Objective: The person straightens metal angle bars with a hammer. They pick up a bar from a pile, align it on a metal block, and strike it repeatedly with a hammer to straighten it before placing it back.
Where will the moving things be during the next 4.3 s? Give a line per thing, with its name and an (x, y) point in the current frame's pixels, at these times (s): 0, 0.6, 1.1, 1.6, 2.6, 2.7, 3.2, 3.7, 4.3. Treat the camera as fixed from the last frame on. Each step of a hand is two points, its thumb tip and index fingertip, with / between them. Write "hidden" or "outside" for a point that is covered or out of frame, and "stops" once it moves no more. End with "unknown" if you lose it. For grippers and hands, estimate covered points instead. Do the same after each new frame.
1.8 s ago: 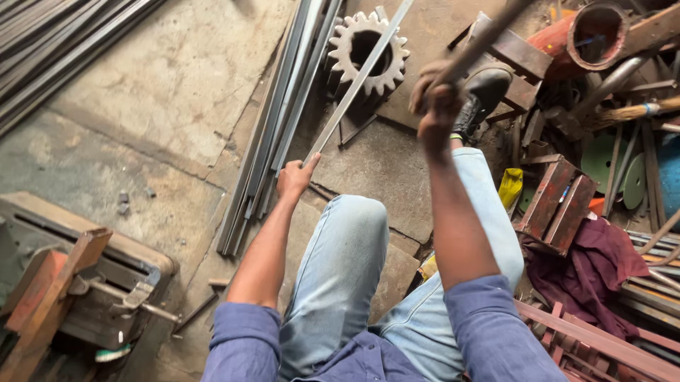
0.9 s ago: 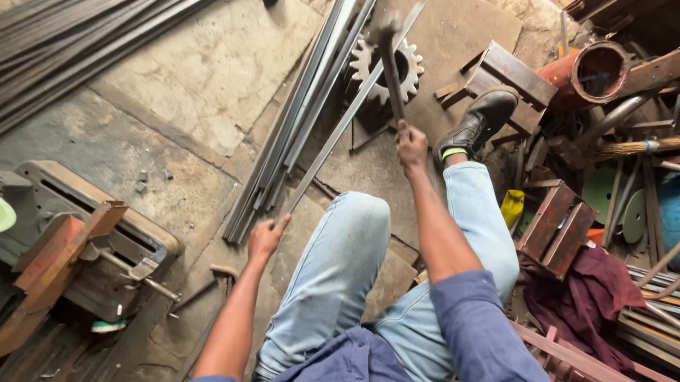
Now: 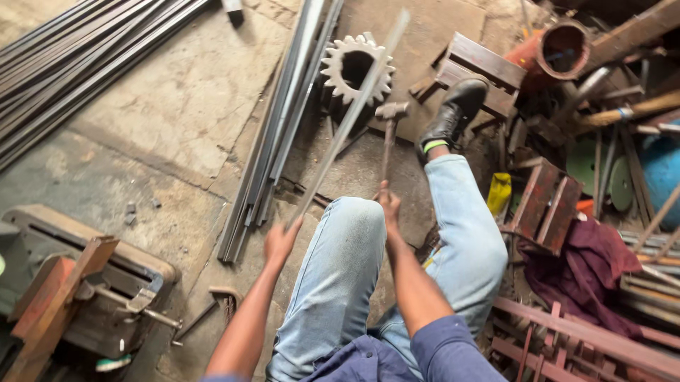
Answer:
hammer: (388, 151) (394, 183) (399, 166) (396, 160) hidden hidden (391, 188) (422, 85) (397, 94)
long steel angle bar: (345, 127) (358, 99) (339, 110) (452, 106) (454, 79) (404, 89) (339, 100) (323, 125) (317, 140)
left hand: (301, 222)/(291, 230) (309, 213)/(303, 194) (301, 223)/(295, 205) (470, 181)/(499, 131) (453, 123)/(498, 141) (384, 147)/(434, 153) (304, 234)/(290, 226) (287, 249)/(273, 241) (277, 265)/(266, 254)
right hand: (385, 182)/(377, 199) (379, 205)/(389, 204) (395, 161)/(402, 160) (401, 169)/(411, 168) (404, 174)/(407, 166) (404, 172)/(407, 164) (387, 189)/(388, 187) (396, 140)/(397, 142) (374, 147)/(380, 152)

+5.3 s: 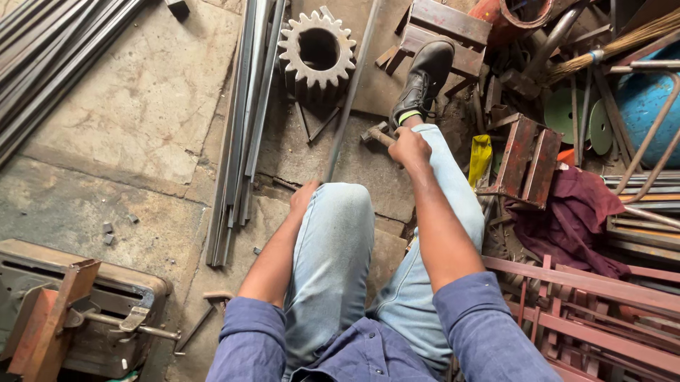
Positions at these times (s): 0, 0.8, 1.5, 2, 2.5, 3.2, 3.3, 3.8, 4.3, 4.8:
hammer: (387, 140) (380, 132) (385, 122) (378, 134) (376, 134) (378, 134) stops
long steel angle bar: (354, 90) (373, 39) stops
long steel angle bar: hidden hidden hidden hidden hidden hidden hidden (241, 61) (238, 59) (250, 38)
short dark metal offcut: hidden hidden hidden (197, 121) (126, 95) stops
left hand: (322, 190)/(320, 184) (281, 129)/(269, 119) (332, 56)/(307, 69) (207, 144)/(198, 150) (234, 174)/(219, 168) (222, 160)/(212, 160) (220, 156)/(209, 161) (225, 151)/(209, 165) (223, 151)/(215, 172) (249, 116)/(241, 133)
right hand: (394, 145)/(396, 134) (383, 136)/(387, 127) (383, 130)/(392, 121) (379, 137)/(389, 128) (380, 137)/(388, 129) (384, 135)/(391, 128) (384, 135)/(391, 127) (386, 132)/(395, 123) (388, 134)/(395, 123) (388, 137)/(395, 130)

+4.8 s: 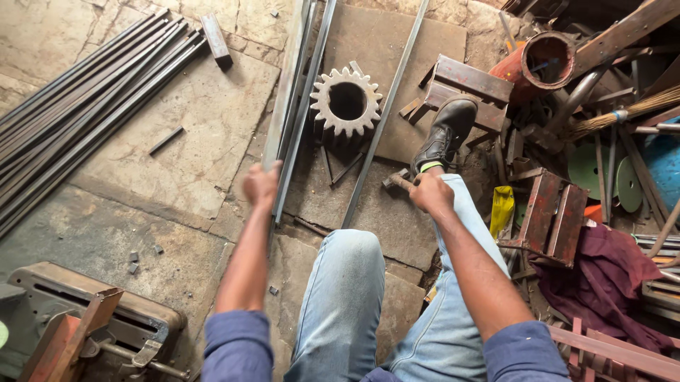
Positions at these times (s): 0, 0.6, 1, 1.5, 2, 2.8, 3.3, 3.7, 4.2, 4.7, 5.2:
hammer: (405, 185) (407, 180) (409, 182) (410, 182) (409, 185) (405, 183) (406, 184) (406, 184) (406, 192) (406, 199) (401, 206)
long steel angle bar: (284, 93) (298, 91) (291, 81) (343, 71) (336, 96) (409, 139) (493, 131) (492, 137) (477, 139) (330, 159) (346, 108)
left hand: (276, 162)/(268, 178) (302, 177)/(284, 169) (290, 195)/(271, 196) (319, 181)/(305, 170) (287, 215)/(275, 201) (398, 228)/(418, 198) (507, 204)/(537, 151) (506, 165)/(532, 187) (484, 160)/(507, 172) (309, 259)/(301, 264) (340, 157)/(328, 160)
right hand: (410, 188)/(416, 181) (410, 186)/(416, 181) (413, 186)/(418, 179) (413, 187)/(417, 181) (411, 189)/(415, 182) (406, 187)/(415, 183) (414, 185)/(413, 174) (422, 188)/(422, 176) (410, 193)/(406, 180) (399, 209)/(401, 195) (398, 217)/(417, 205)

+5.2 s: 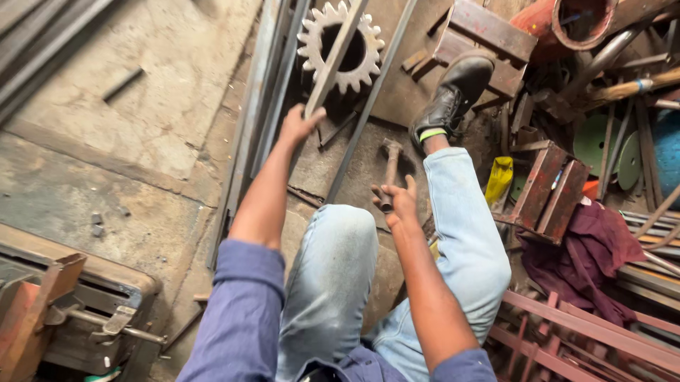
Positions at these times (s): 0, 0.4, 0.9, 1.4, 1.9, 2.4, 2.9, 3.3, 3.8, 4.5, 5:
hammer: (390, 175) (390, 159) (456, 30) outside (428, 36) (384, 47) (397, 83) (425, 43) (383, 148) (379, 187) (378, 185)
long steel angle bar: (336, 55) (340, 61) (338, 63) (324, 85) (306, 100) (283, 178) (265, 216) (268, 231) (284, 209) outside (139, 287)
left hand: (326, 115)/(312, 116) (327, 117)/(310, 116) (311, 145)/(296, 140) (291, 183)/(274, 186) (273, 209)/(256, 212) (258, 264)/(241, 267) (237, 304)/(230, 295) (218, 364)/(202, 358) (249, 332)/(234, 328) (137, 317)/(128, 312) (89, 315)/(106, 302)
right hand: (385, 188)/(407, 175) (369, 181)/(375, 182) (427, 85)/(407, 80) outside (431, 68)/(405, 74) (377, 102)/(385, 110) (382, 141)/(380, 155) (411, 96)/(392, 105) (366, 172)/(373, 183) (366, 205)/(363, 207) (363, 205)/(361, 209)

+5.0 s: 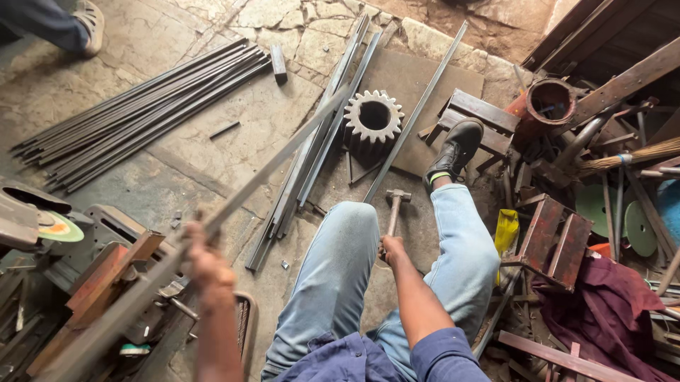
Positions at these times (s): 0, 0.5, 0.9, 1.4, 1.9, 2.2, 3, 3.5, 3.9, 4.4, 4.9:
hammer: (393, 219) (394, 211) (397, 212) (396, 213) (397, 215) (398, 215) hidden hidden hidden (405, 189) (490, 109)
long steel angle bar: (218, 220) (290, 222) (318, 181) (328, 174) (333, 166) (339, 163) (433, 176) (433, 188) (381, 197) (344, 168) (361, 141)
left hand: (187, 225)/(196, 224) (260, 233)/(278, 218) (325, 178)/(327, 181) (269, 257)/(253, 249) (273, 252)/(263, 246) (285, 249)/(282, 244) (415, 178)/(450, 150) (407, 157)/(439, 171) (373, 177)/(394, 167) (315, 227)/(300, 228) (329, 197)/(320, 202)
right hand: (379, 235)/(378, 238) (381, 233)/(377, 238) (384, 232)/(377, 236) (384, 236)/(378, 240) (384, 240)/(387, 248) (383, 237)/(387, 244) (387, 231)/(386, 235) (385, 229)/(385, 234) (381, 225)/(381, 229) (391, 223)/(391, 227) (486, 146)/(463, 142)

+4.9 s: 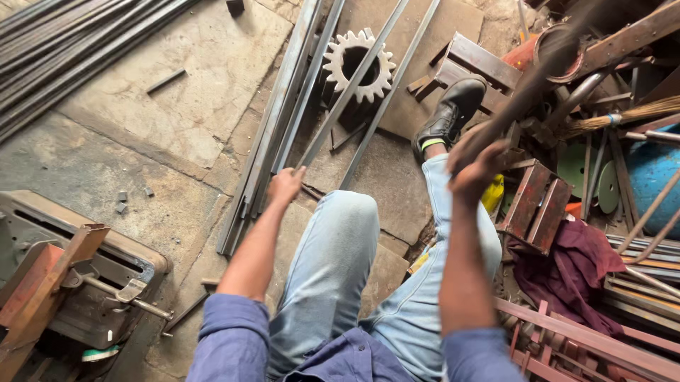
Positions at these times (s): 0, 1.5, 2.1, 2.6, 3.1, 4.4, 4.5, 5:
hammer: (521, 95) (388, 67) (411, 76) (383, 159) (390, 192) (396, 176) (406, 166) hidden
long steel angle bar: (342, 104) (301, 175) (286, 206) (326, 138) (357, 158) (390, 170) (353, 153) (329, 134)
left hand: (306, 171)/(295, 175) (267, 230)/(260, 235) (255, 270)/(247, 283) (294, 220)/(280, 201) (356, 202)/(354, 196) (394, 175)/(405, 173) (338, 215)/(344, 184) (267, 238)/(263, 220)
right hand: (511, 145)/(479, 132) (381, 111)/(386, 125) (393, 104)/(402, 108) (366, 198)/(371, 204) (373, 215)/(373, 223) (379, 213)/(371, 219) (393, 204)/(382, 212) (559, 34)/outside

